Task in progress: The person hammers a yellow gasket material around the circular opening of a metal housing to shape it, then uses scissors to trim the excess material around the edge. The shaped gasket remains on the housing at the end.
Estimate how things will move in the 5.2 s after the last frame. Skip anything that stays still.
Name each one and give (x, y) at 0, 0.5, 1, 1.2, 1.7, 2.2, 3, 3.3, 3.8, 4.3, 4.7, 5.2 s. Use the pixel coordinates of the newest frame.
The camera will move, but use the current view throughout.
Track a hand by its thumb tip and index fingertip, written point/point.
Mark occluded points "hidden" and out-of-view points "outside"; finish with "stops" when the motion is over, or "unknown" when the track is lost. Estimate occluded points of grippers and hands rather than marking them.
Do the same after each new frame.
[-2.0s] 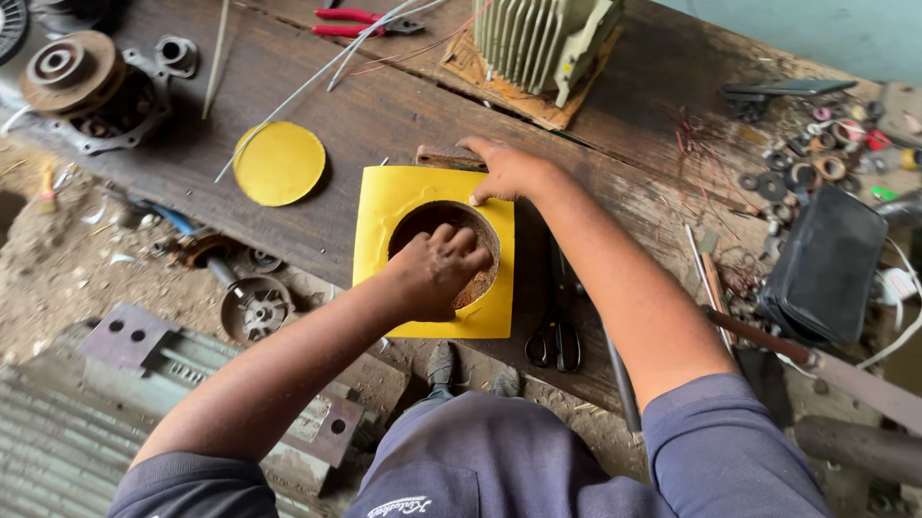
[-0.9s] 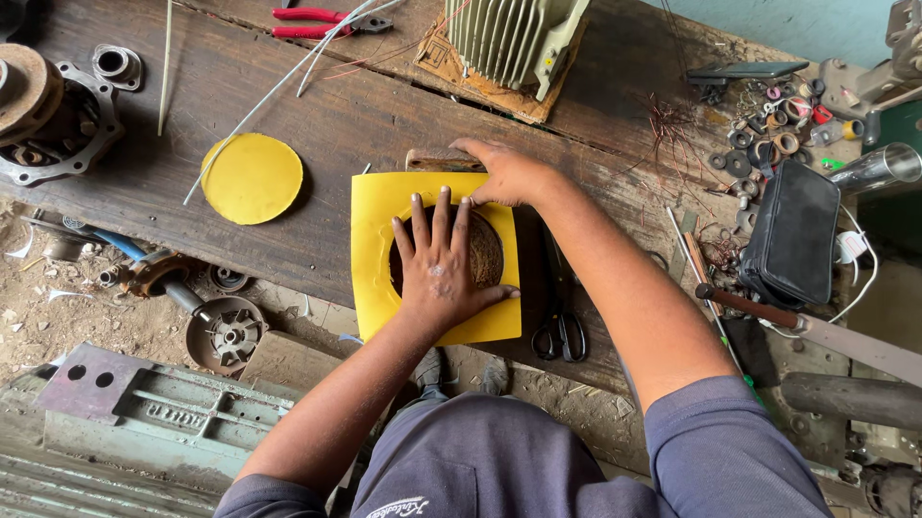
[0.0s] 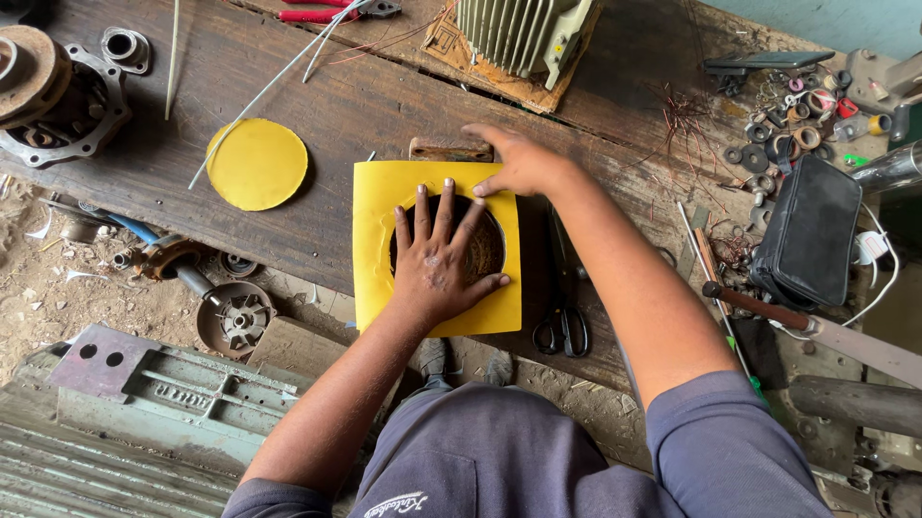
ball-peen hammer: hidden hidden (615, 308) (632, 302) (594, 287) (560, 272) (562, 289) (564, 293) (564, 305) (564, 326) (560, 321) (567, 313)
left hand: (509, 282)/(475, 196) (510, 285)/(471, 198) (509, 286)/(470, 201) (510, 285)/(472, 200) (511, 283)/(494, 209) (514, 286)/(504, 219) stops
right hand: (470, 197)/(458, 123) (578, 227)/(593, 199) (604, 326)/(627, 306) (621, 315)/(638, 303) (590, 298)/(590, 287) (559, 285)/(564, 261) (560, 304)/(570, 284) (565, 310)/(570, 289) (562, 325)/(568, 301) (559, 344)/(569, 318) (557, 340)/(567, 313) (563, 331)/(580, 307)

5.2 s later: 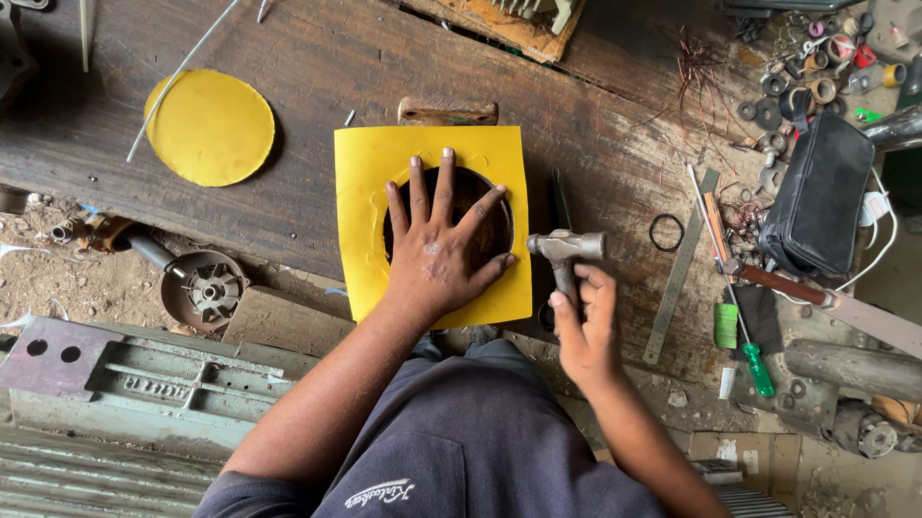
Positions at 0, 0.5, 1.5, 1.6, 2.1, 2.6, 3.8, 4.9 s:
ball-peen hammer: (566, 283) (550, 292) (562, 289) (565, 292) (561, 292) (555, 288) (565, 270) (562, 262)
left hand: (510, 262)/(501, 188) (509, 263)/(500, 189) (515, 266)/(506, 191) (513, 266)/(506, 190) (513, 264)/(503, 188) (512, 263)/(503, 189) (509, 265)/(500, 189) (500, 270)/(504, 215)
right hand: (557, 297)/(575, 272) (541, 308)/(559, 287) (551, 306)/(570, 285) (556, 308)/(577, 287) (553, 307)/(572, 286) (545, 304)/(563, 284) (560, 283)/(578, 263) (561, 277)/(573, 255)

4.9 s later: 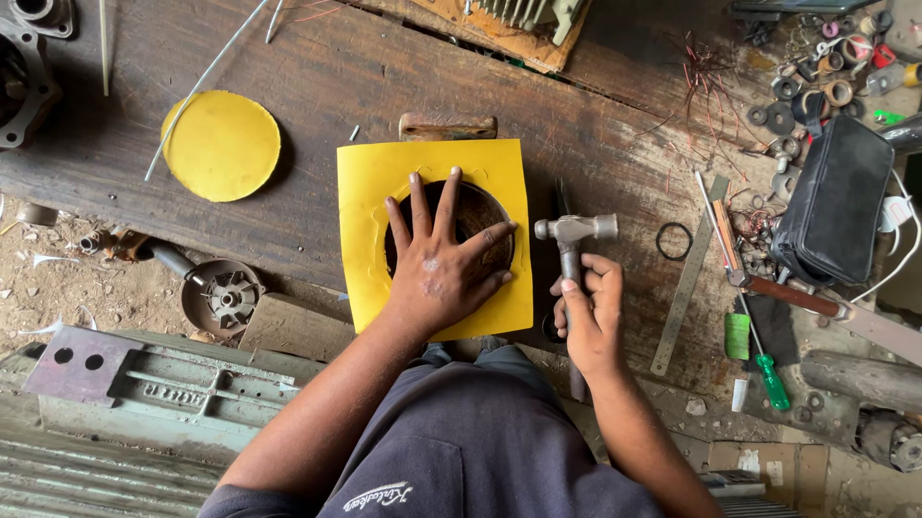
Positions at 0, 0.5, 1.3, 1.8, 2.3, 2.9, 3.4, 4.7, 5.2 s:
ball-peen hammer: (571, 269) (564, 271) (558, 277) (571, 271) (575, 268) (574, 268) (561, 267) (583, 247) (601, 220)
left hand: (507, 279)/(510, 224) (506, 280)/(515, 224) (508, 284)/(513, 225) (509, 287)/(518, 228) (510, 287)/(517, 228) (508, 286)/(515, 227) (508, 285)/(514, 226) (513, 285)/(520, 226) (521, 280)/(529, 220)
right hand: (569, 285)/(581, 262) (564, 288)/(578, 259) (555, 295)/(568, 271) (573, 290)/(577, 267) (577, 283)/(583, 260) (576, 287)/(585, 261) (554, 285)/(574, 264) (585, 267)/(593, 244) (601, 239)/(605, 213)

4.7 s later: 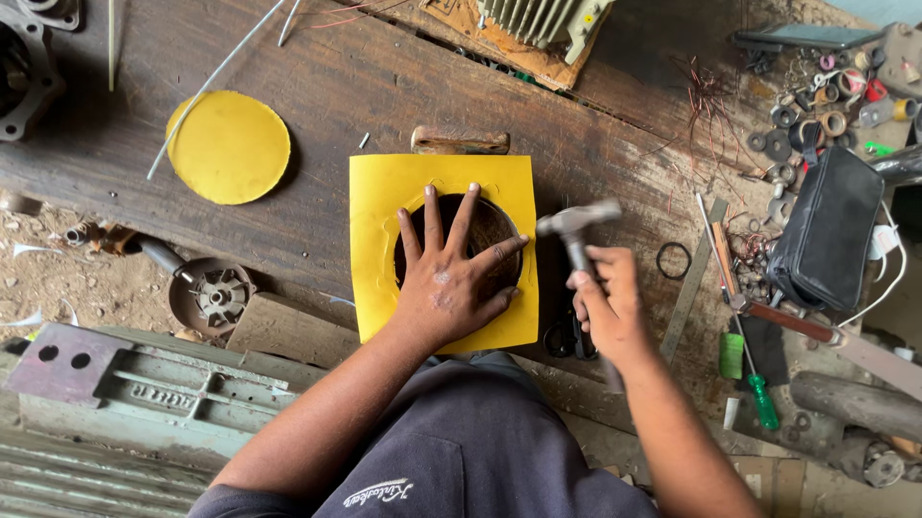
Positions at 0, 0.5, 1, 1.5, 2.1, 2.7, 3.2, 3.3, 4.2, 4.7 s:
ball-peen hammer: (581, 260) (599, 234) (607, 200) (574, 193) (567, 182) (568, 187) (584, 185) (586, 186) (582, 203) (580, 209)
left hand: (512, 296)/(521, 238) (521, 292)/(531, 233) (529, 281)/(542, 225) (518, 272)/(527, 218) (514, 267)/(522, 215) (511, 274)/(520, 222) (518, 272)/(524, 202) (518, 274)/(515, 191) stops
right hand: (582, 280)/(590, 257) (599, 253)/(603, 228) (609, 214)/(605, 186) (575, 214)/(577, 178) (574, 198)/(573, 169) (580, 205)/(573, 172) (594, 201)/(587, 169) (596, 201)/(590, 170) (592, 220)/(587, 188) (587, 226)/(584, 194)

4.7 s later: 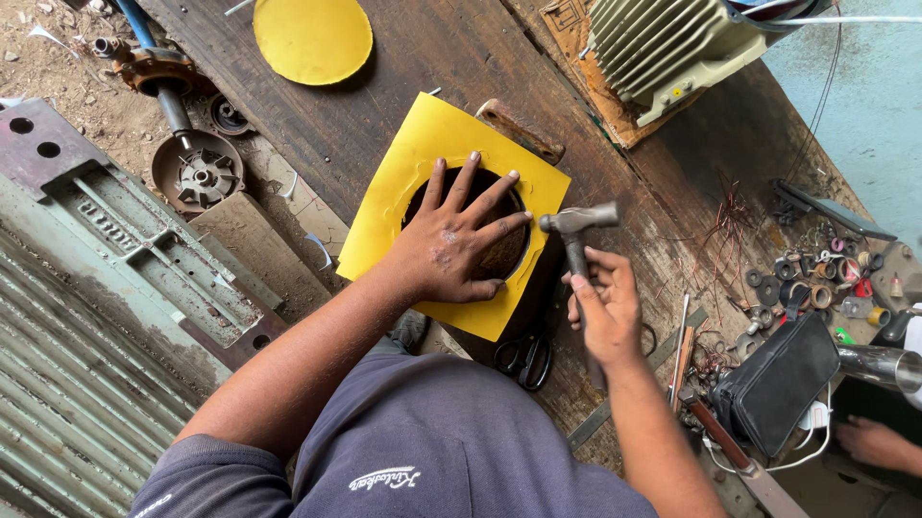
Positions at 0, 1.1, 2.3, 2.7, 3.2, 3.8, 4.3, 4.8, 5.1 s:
ball-peen hammer: (578, 263) (570, 263) (584, 238) (588, 233) (593, 229) (595, 230) (566, 245) (563, 249) (562, 252)
left hand: (492, 291)/(527, 213) (489, 290)/(523, 213) (497, 287)/(520, 197) (496, 287)/(528, 204) (508, 288)/(537, 206) (513, 289)/(540, 206) (505, 296)/(530, 210) stops
right hand: (577, 281)/(588, 252) (568, 280)/(581, 255) (584, 256)/(592, 227) (588, 250)/(596, 223) (594, 245)/(599, 217) (596, 246)/(608, 218) (557, 267)/(578, 249) (555, 270)/(570, 253) (555, 273)/(574, 257)

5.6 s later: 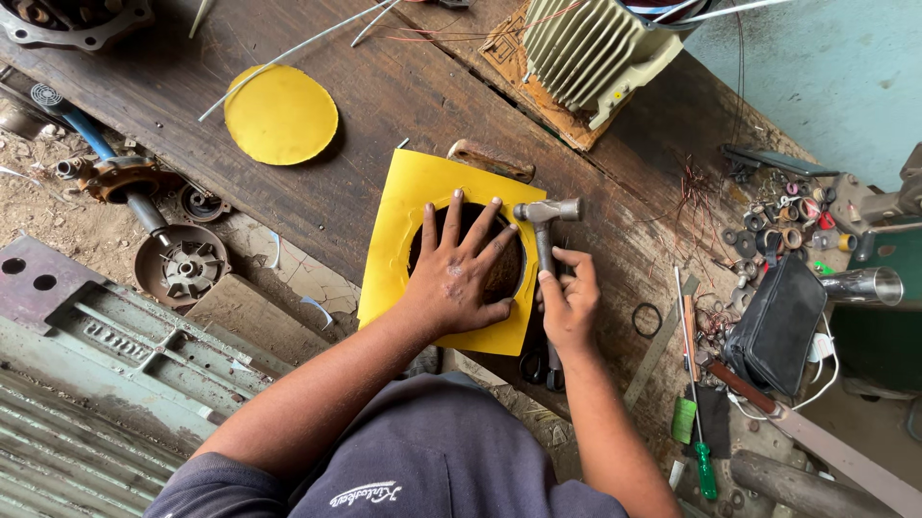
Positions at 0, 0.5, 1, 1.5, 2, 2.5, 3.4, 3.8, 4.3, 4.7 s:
ball-peen hammer: (546, 253) (588, 262) (604, 263) (607, 264) (608, 254) (610, 257) (606, 256) (593, 277) (539, 314) (537, 313)
right hand: (543, 275)/(553, 255) (585, 287)/(597, 250) (605, 281)/(599, 245) (612, 284)/(599, 248) (614, 277)/(601, 238) (620, 280)/(607, 243) (615, 275)/(602, 240) (598, 297)/(604, 262) (530, 334)/(551, 308) (528, 329)/(549, 312)

